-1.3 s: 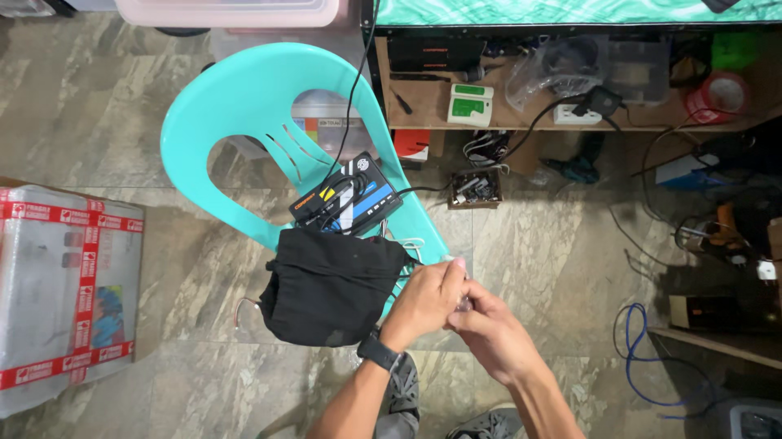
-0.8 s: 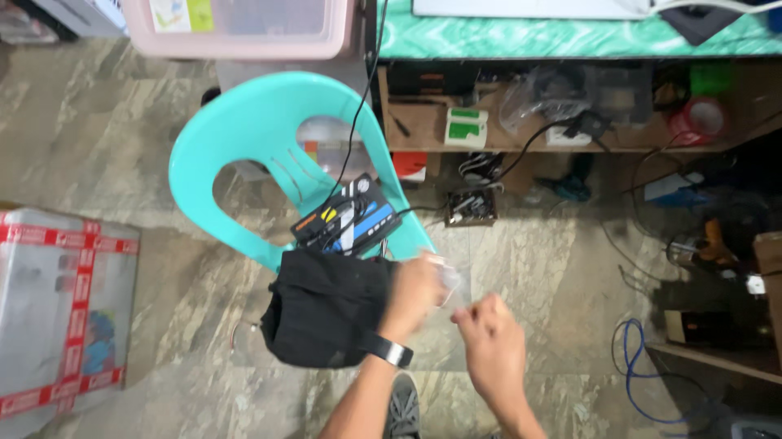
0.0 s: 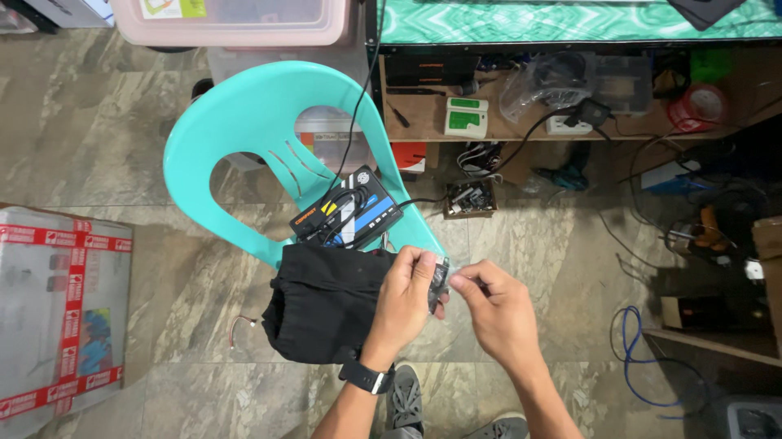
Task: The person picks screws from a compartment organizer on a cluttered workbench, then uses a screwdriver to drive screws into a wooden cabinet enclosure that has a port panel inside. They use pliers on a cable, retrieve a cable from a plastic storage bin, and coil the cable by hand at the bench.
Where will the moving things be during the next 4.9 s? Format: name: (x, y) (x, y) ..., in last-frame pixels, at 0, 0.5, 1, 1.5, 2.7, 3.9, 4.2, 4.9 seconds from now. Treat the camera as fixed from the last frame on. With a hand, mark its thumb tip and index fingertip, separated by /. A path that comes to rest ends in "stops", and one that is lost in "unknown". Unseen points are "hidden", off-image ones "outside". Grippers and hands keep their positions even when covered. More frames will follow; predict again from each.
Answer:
small black circuit board: (437, 280) (473, 291) (477, 299) (456, 274) (450, 260) (414, 248) (424, 265) (417, 260)
small clear plastic bag: (440, 276) (472, 296) (475, 308) (455, 279) (453, 255) (419, 259) (430, 277) (432, 256)
left hand: (427, 257)/(435, 271) (459, 301)/(475, 275) (471, 289)/(469, 286) (426, 248)/(436, 257) (449, 238)/(436, 241) (396, 218)/(408, 216) (404, 231)/(409, 237) (399, 239)/(405, 241)
right hand: (457, 280)/(461, 284) (509, 254)/(490, 273) (496, 256)/(485, 277) (485, 267)/(487, 265) (437, 316)/(450, 298) (460, 266)/(454, 262) (444, 267)/(451, 260) (432, 275)/(438, 266)

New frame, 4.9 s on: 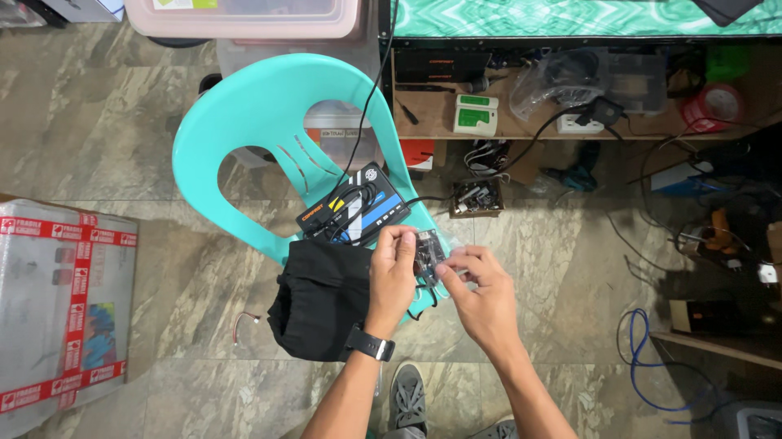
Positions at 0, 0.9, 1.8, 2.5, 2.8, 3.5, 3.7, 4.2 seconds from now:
small black circuit board: (428, 256) (483, 231) (452, 273) (514, 313) (635, 365) outside hidden hidden
small clear plastic bag: (442, 252) (403, 244) (361, 216) (361, 216) (361, 216) (361, 216) hidden hidden
red and white cable bundle: hidden hidden hidden (482, 246) (591, 296) outside outside hidden
left hand: (409, 234)/(415, 237) (369, 228)/(369, 230) (405, 241)/(404, 246) (464, 240)/(467, 230) (567, 278)/(577, 274) outside outside unknown
right hand: (443, 272)/(448, 263) (491, 236)/(490, 235) (455, 271)/(457, 258) (522, 274)/(519, 287) (645, 322)/(621, 300) outside outside unknown

